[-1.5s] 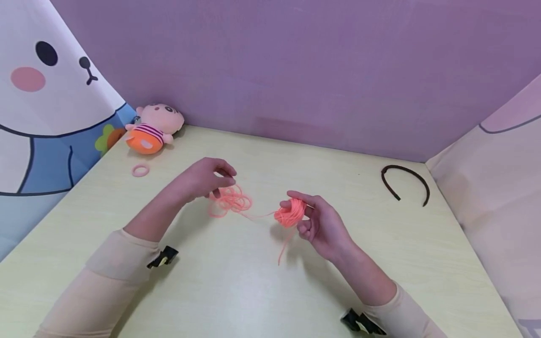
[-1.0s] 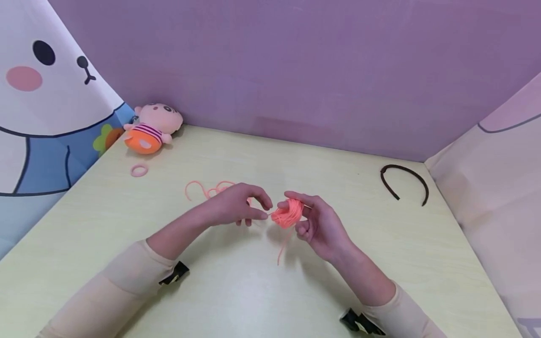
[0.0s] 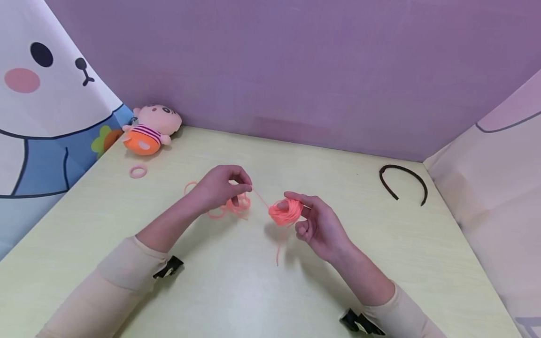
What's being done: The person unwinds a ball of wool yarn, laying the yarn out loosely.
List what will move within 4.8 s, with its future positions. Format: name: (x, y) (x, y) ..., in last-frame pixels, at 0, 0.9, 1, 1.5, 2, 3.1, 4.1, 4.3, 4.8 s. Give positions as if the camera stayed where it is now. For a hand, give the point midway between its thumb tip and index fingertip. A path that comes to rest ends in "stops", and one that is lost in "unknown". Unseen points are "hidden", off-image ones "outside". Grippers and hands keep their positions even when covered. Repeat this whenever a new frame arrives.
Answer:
left hand: (249, 188) (224, 156) (222, 155) (235, 172) (277, 212) (241, 177) (271, 210) (273, 214) (261, 193)

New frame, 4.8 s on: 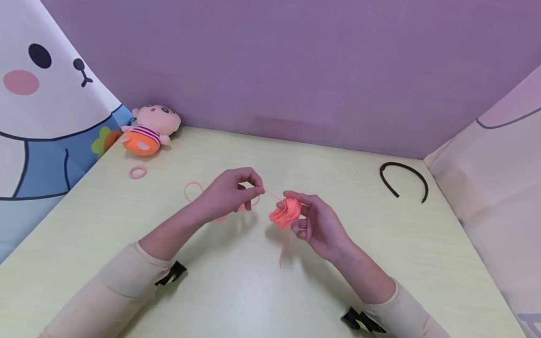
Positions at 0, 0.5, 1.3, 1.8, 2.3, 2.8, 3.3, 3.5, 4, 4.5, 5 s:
left hand: (260, 192) (245, 182) (249, 195) (259, 222) (252, 195) (244, 180) (225, 165) (227, 170) (266, 214) (268, 228) (255, 195)

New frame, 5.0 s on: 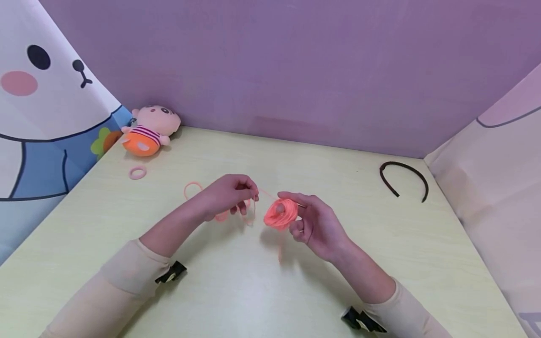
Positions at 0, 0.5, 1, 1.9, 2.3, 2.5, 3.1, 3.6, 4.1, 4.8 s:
coral pink ball of yarn: (281, 214) (286, 212) (290, 209) (290, 208) (290, 209) (290, 209) (287, 207) (286, 212) (291, 209) (291, 210)
left hand: (255, 195) (250, 178) (232, 169) (273, 217) (274, 218) (272, 213) (251, 189) (237, 168) (223, 156) (240, 180)
right hand: (285, 197) (290, 194) stops

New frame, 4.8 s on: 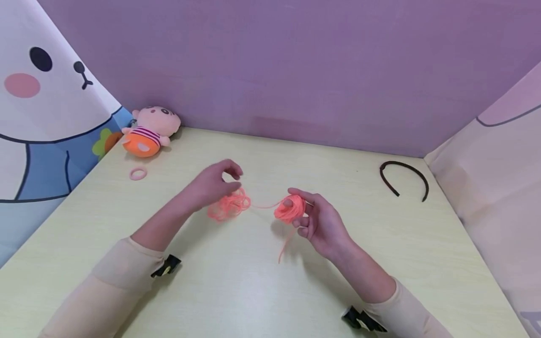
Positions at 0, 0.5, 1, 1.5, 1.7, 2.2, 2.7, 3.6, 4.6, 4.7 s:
left hand: (239, 180) (273, 209) (268, 201) (243, 179) (231, 170) (251, 193) (268, 215) (252, 187) (223, 159) (229, 165)
right hand: (293, 193) (283, 198) (287, 195) (294, 192) (294, 192) (289, 193) (287, 195) (291, 193) stops

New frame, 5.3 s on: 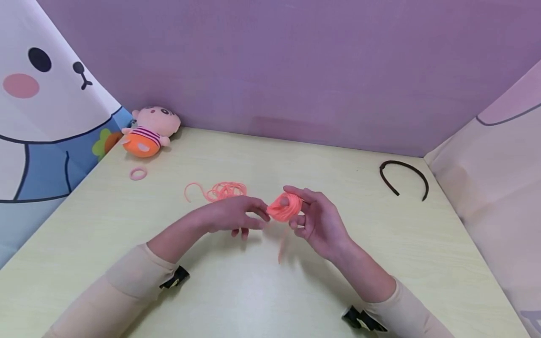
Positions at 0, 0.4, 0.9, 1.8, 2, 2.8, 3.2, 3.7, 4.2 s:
left hand: (267, 222) (260, 220) (247, 191) (232, 174) (232, 178) (273, 216) (272, 215) (254, 196) (237, 174)

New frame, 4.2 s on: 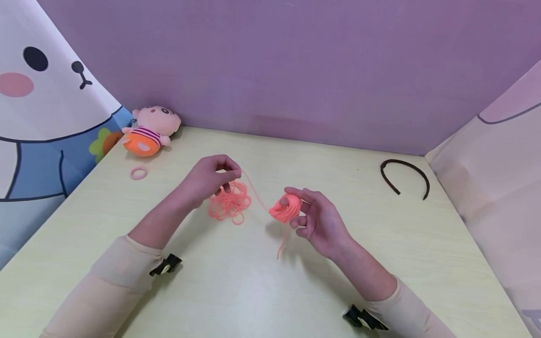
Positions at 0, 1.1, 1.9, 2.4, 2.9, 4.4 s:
left hand: (238, 173) (196, 141) (271, 213) (269, 212) (246, 179) (255, 191)

